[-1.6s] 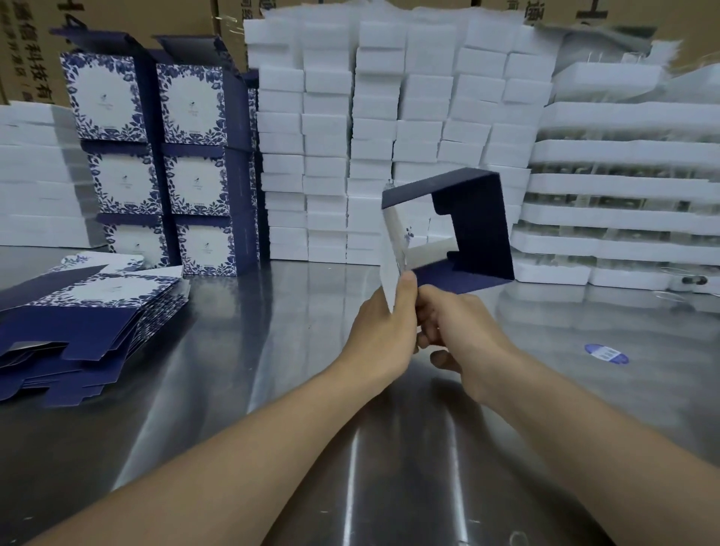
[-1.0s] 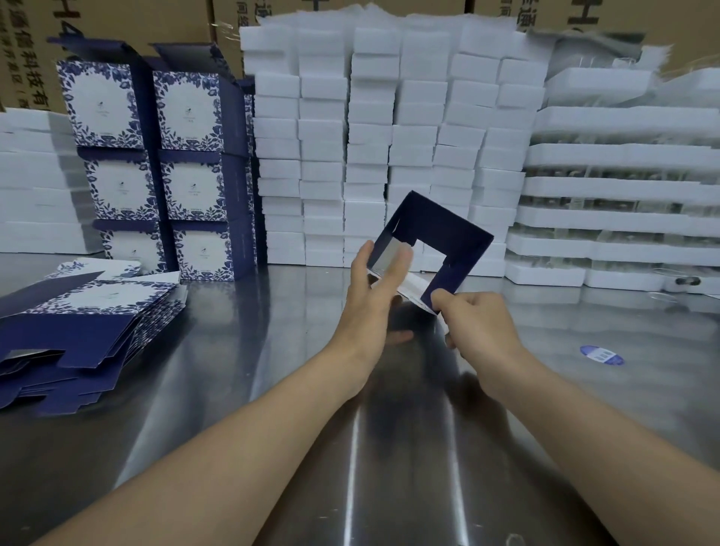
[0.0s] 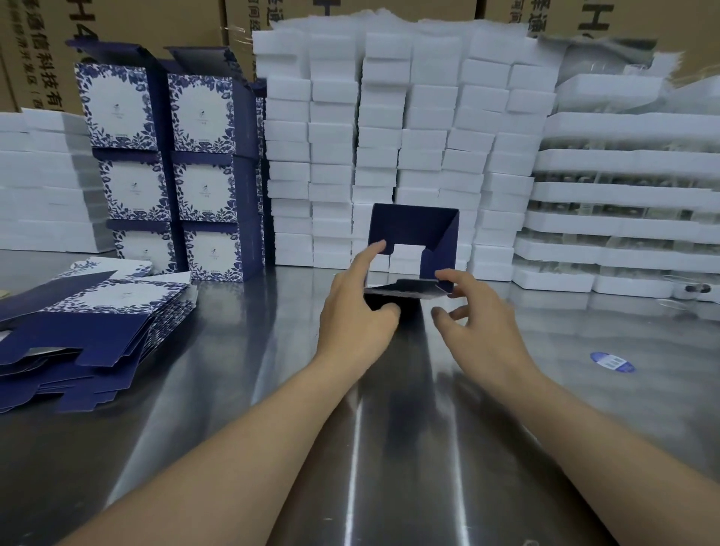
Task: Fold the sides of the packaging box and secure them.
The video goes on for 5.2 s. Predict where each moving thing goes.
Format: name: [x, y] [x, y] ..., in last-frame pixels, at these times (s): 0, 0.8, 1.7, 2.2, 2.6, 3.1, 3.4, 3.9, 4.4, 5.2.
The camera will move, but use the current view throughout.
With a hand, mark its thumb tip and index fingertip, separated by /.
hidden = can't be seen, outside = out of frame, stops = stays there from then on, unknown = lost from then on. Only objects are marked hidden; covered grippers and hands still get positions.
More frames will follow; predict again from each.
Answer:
navy and white floral packaging box: [412, 252] [407, 288] [403, 266] [406, 272] [414, 270] [433, 247] [435, 242] [428, 239] [425, 240] [418, 245]
left hand: [384, 305]/[382, 238] [409, 330]/[379, 259] [393, 274]/[360, 261] [391, 287]/[367, 273] [398, 286]/[371, 272] [427, 293]/[431, 316] [420, 283]/[431, 327] [412, 283]/[451, 320] [410, 287]/[434, 318] [411, 294]/[437, 327]
right hand: [441, 307]/[436, 270] [414, 337]/[423, 273] [422, 288]/[439, 275] [406, 305]/[398, 311] [398, 313]/[386, 325] [420, 302]/[420, 314] [414, 292]/[418, 315] [413, 289]/[401, 305] [421, 297]/[418, 311] [437, 301]/[426, 314]

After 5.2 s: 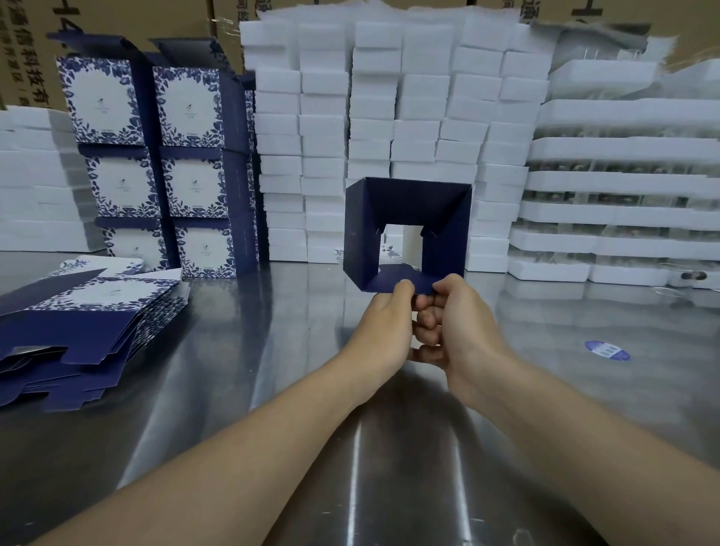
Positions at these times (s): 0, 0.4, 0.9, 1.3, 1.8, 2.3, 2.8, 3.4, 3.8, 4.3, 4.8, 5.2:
navy and white floral packaging box: [408, 235] [407, 233] [398, 234] [403, 223] [409, 230] [407, 231] [412, 224] [409, 229] [411, 233] [384, 254] [401, 296] [411, 300]
left hand: [403, 285]/[429, 318] [398, 280]/[433, 311] [390, 284]/[423, 296] [387, 271]/[407, 295] [416, 287]/[413, 299] [389, 278]/[397, 293] [391, 280]/[395, 295] [376, 282]/[384, 296] [370, 284]/[382, 298] [363, 265]/[344, 248] [383, 276]/[381, 281] [405, 268]/[388, 279]
right hand: [429, 292]/[417, 305] [426, 292]/[414, 303] [427, 290]/[420, 302] [427, 288]/[412, 301] [441, 287]/[430, 299] [433, 286]/[421, 301] [435, 287]/[419, 301] [434, 290]/[418, 303] [441, 290]/[425, 302] [416, 305]/[407, 319] [432, 280]/[428, 280] [431, 273]/[441, 287]

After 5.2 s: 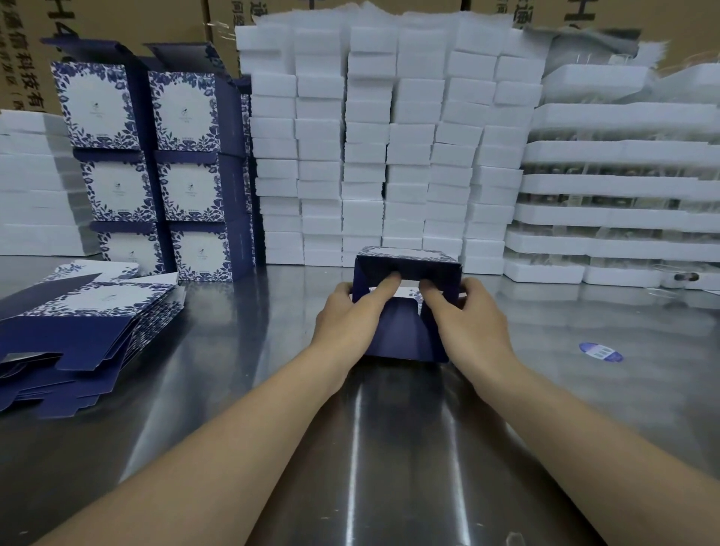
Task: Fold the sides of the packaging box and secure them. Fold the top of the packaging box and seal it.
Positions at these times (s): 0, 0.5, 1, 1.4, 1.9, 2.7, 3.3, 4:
navy and white floral packaging box: [406, 304] [397, 297] [401, 289] [397, 288] [400, 280] [399, 270] [407, 262] [502, 299]
left hand: [400, 272]/[384, 283] [373, 281]/[379, 287] [390, 299]/[383, 273] [391, 297]/[379, 269] [313, 222]/[347, 238] [335, 235]/[353, 245] [329, 269]/[332, 242] [444, 276]/[442, 293]
right hand: [426, 277]/[437, 291] [423, 290]/[420, 282] [415, 307]/[418, 306] [411, 301]/[414, 296] [444, 258]/[424, 264] [443, 234]/[441, 254] [464, 255]/[477, 233] [427, 315]/[423, 313]

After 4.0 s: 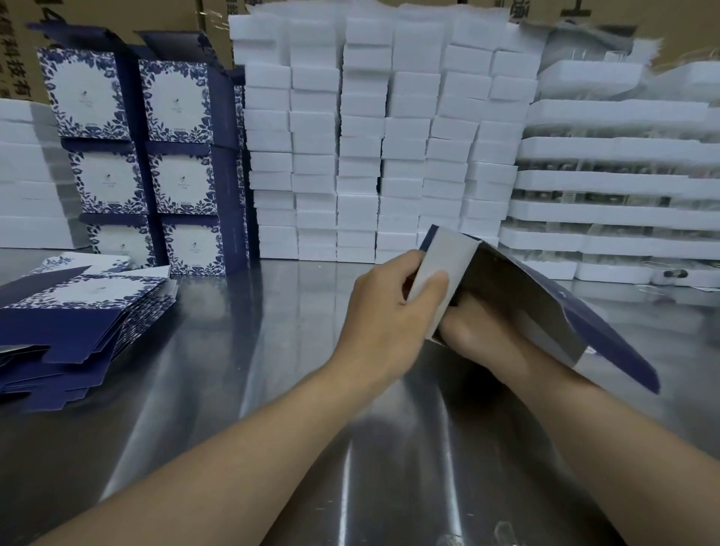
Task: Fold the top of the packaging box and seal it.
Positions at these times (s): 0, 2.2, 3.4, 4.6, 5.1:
navy and white floral packaging box: [495, 293] [404, 237] [406, 227] [395, 220] [366, 238]
left hand: [437, 270]/[435, 286] [366, 259]/[373, 268] unknown
right hand: [420, 309]/[416, 307] [398, 277]/[375, 298] [416, 280]/[404, 289] [405, 279]/[395, 295] [393, 294]/[387, 289]

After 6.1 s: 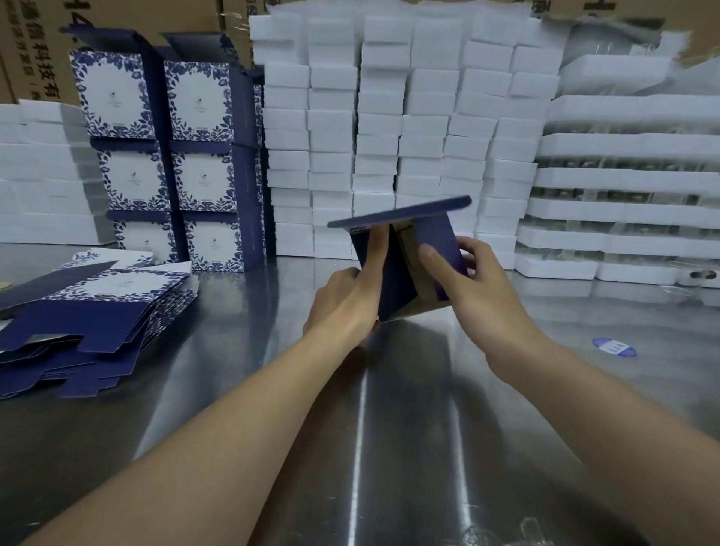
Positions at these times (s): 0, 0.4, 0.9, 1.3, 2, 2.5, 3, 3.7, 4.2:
navy and white floral packaging box: [407, 259] [438, 244] [436, 229] [447, 225] [431, 231] [416, 228] [395, 246] [417, 293] [410, 299]
left hand: [382, 215]/[384, 288] [406, 233]/[353, 221] [395, 274]/[410, 305] [404, 273]/[413, 302] [387, 271]/[419, 284] [380, 263]/[414, 277] [349, 256]/[369, 265] [367, 209]/[374, 260] [378, 239]/[363, 232]
right hand: [424, 245]/[443, 237] [456, 285]/[446, 301] [403, 279]/[406, 308] [414, 267]/[415, 301] [447, 293]/[433, 302] [451, 271]/[445, 297] [457, 252]/[447, 246] [472, 227]/[461, 266] [465, 246]/[457, 229]

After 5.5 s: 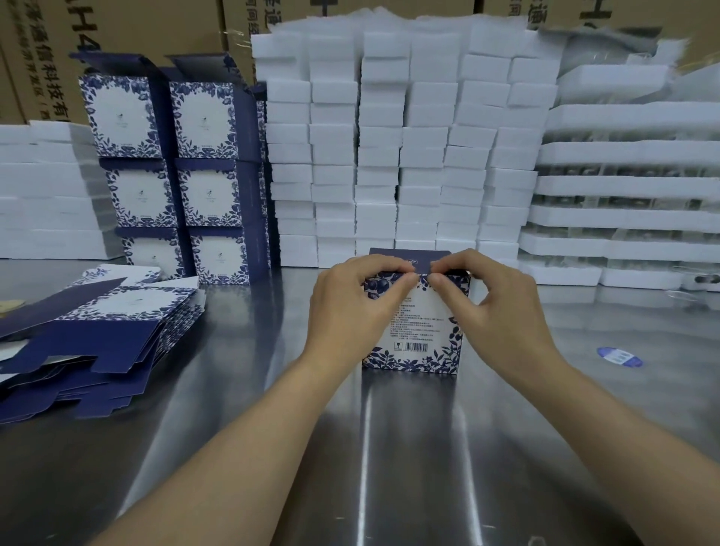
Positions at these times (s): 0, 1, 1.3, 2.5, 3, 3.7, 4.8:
navy and white floral packaging box: [414, 312] [413, 307] [412, 307] [417, 294] [415, 298] [413, 300] [412, 292]
left hand: [411, 272]/[410, 267] [389, 275]/[393, 268] [386, 276]/[386, 264] [398, 315]/[409, 287] [405, 286]/[402, 263] [414, 290]/[415, 291] [383, 277]/[385, 282]
right hand: [435, 276]/[433, 274] [445, 274]/[445, 275] [452, 274]/[452, 273] [445, 318]/[441, 266] [439, 293]/[441, 266] [434, 291]/[428, 295] [460, 285]/[452, 285]

